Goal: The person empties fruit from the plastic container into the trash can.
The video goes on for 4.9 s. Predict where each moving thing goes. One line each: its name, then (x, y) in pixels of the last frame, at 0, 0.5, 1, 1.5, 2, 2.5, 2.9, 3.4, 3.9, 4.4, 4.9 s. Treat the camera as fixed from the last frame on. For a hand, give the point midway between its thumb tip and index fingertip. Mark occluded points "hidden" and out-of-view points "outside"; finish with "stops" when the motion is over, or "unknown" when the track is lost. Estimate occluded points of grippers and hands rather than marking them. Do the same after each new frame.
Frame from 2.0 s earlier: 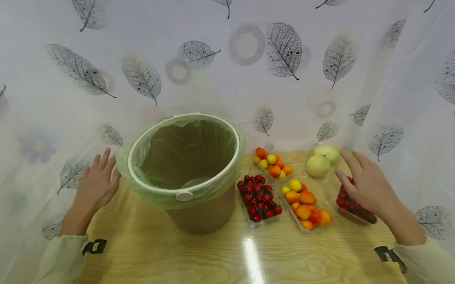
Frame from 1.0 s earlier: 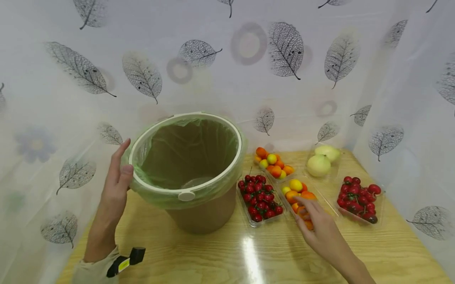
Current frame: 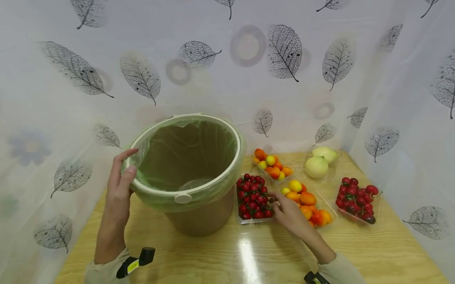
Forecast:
clear plastic cherry container: (255, 198) (253, 197) (252, 198) (248, 200) (251, 198) (255, 195) (268, 167) (270, 128) (258, 108) (236, 98) (234, 96)
right hand: (270, 199) (266, 194) (264, 199) (261, 202) (263, 199) (269, 195) (282, 167) (289, 129) (278, 107) (253, 102) (242, 109)

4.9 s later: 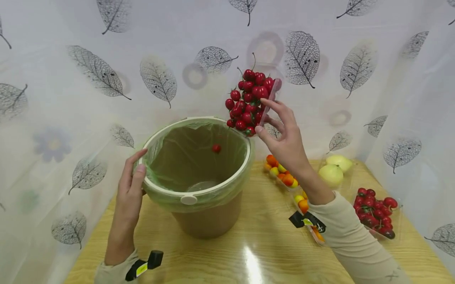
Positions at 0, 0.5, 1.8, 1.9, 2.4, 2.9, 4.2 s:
clear plastic cherry container: (252, 101) (249, 104) (273, 102) (281, 106) (285, 162) (267, 204) (263, 211)
right hand: (259, 114) (254, 121) (272, 123) (286, 125) (306, 172) (286, 201) (356, 198)

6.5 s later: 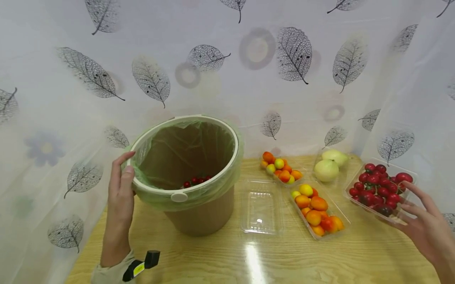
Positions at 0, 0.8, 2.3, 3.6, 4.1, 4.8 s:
clear plastic cherry container: hidden (355, 163) (275, 105) (235, 106) (230, 104) (217, 106)

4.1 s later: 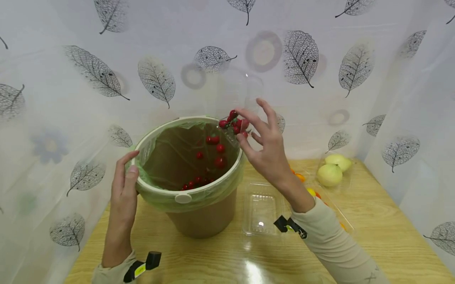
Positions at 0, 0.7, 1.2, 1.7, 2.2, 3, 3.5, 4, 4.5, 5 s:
clear plastic cherry container: (237, 106) (223, 108) (286, 107) (349, 148) (393, 177) (379, 211) (373, 209) stops
clear plastic container for orange and yellow fruit: (326, 211) (326, 211) (326, 211) (326, 211) (326, 211) (326, 211) (326, 211) (326, 211) (314, 221) (318, 224)
right hand: (238, 123) (229, 131) (297, 126) (371, 163) (411, 192) (407, 207) (387, 209) (339, 210) (326, 216) (330, 217)

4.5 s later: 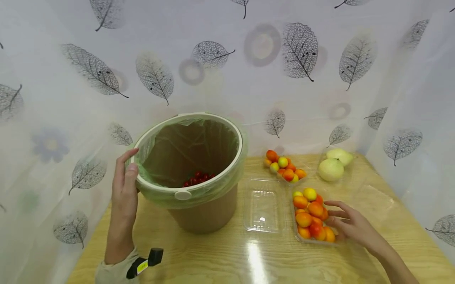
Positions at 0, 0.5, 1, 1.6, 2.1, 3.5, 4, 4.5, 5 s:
clear plastic container for orange and yellow fruit: (314, 216) (318, 219) (325, 217) (322, 194) (313, 168) (269, 105) (253, 99) (245, 102) (238, 100)
right hand: (327, 211) (331, 212) (339, 211) (344, 191) (339, 165) (289, 102) (266, 98) (254, 102) (247, 104)

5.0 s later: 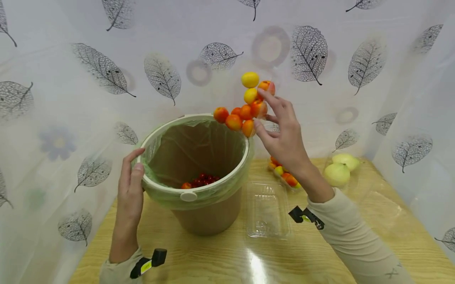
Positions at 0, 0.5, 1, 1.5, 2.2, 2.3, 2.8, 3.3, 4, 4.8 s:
clear plastic container for orange and yellow fruit: (247, 103) (243, 103) (239, 102) (234, 103) (232, 103) (235, 101) (284, 108) (312, 155) (335, 216) (326, 227)
right hand: (255, 107) (250, 109) (244, 112) (240, 114) (240, 115) (243, 114) (297, 111) (344, 158) (362, 214) (352, 201)

